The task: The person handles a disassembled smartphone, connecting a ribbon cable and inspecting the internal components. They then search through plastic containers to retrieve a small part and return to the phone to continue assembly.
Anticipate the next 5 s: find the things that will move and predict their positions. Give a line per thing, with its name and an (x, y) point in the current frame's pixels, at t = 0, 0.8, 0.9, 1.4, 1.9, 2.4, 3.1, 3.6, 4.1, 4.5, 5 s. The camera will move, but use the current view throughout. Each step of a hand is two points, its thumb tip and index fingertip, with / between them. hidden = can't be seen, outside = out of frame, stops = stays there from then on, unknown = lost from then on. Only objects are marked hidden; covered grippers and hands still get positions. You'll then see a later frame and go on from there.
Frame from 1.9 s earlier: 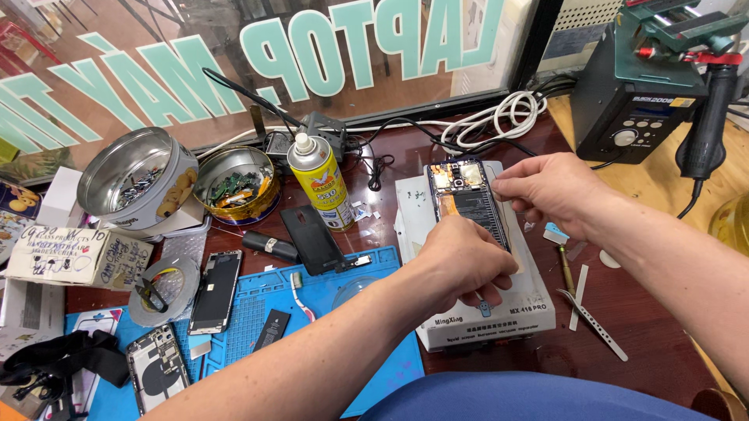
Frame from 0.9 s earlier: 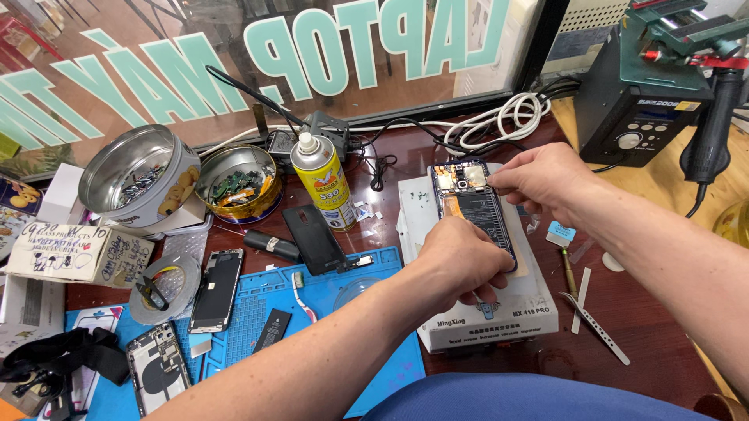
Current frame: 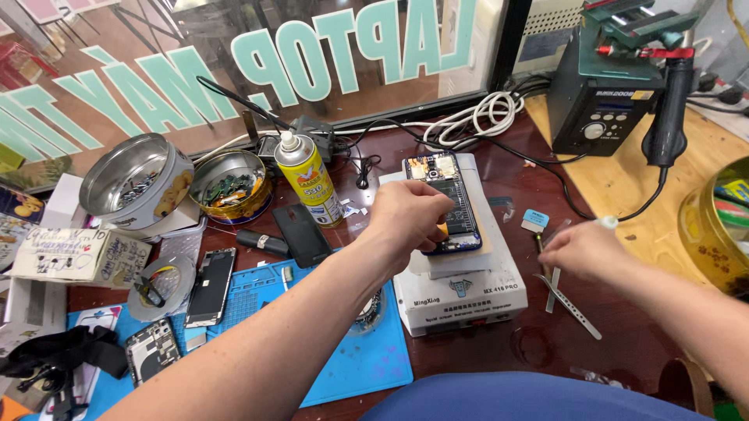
left hand: (453, 205)/(451, 207) (448, 233)/(442, 238) (451, 236)/(444, 242) (455, 247)/(447, 251) (446, 251)/(439, 255) (445, 251)/(436, 253) (441, 248)/(433, 255) (440, 246)/(432, 254) (443, 246)/(440, 249) (450, 247)/(447, 246) (452, 233)/(450, 232)
right hand: (541, 261)/(547, 259) (536, 246)/(539, 236) (525, 247)/(532, 239) (518, 255)/(525, 252) (500, 145)/(501, 147) (483, 180)/(483, 168) (538, 229)/(537, 224) (532, 230)/(531, 229) (488, 188)/(490, 191) (481, 201)/(484, 186) (478, 150)/(478, 151)

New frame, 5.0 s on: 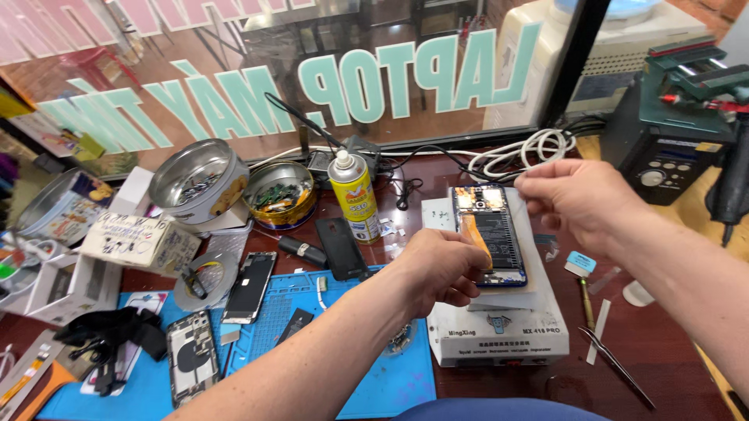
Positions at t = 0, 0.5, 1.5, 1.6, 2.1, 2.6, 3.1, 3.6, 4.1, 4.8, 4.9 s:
thin small plastic strip: hidden (418, 215) (239, 220) (219, 221) (119, 221) (20, 229) (70, 242) hidden hidden hidden hidden
left hand: (488, 263)/(486, 261) (426, 226)/(425, 223) (247, 233)/(253, 242) (224, 228)/(230, 238) (123, 221)/(131, 229) (16, 239)/(31, 244) (66, 258)/(67, 265) (205, 246)/(207, 253) (328, 243)/(332, 252) (484, 221)/(487, 238) (499, 216)/(503, 233)
right hand: (522, 182)/(522, 184) (406, 190)/(407, 195) (220, 192)/(230, 202) (198, 201)/(207, 206) (105, 208)/(111, 220) (11, 188)/(18, 201) (67, 214)/(77, 215) (194, 214)/(203, 219) (325, 210)/(328, 218) (632, 206)/(604, 221) (660, 236)/(653, 245)

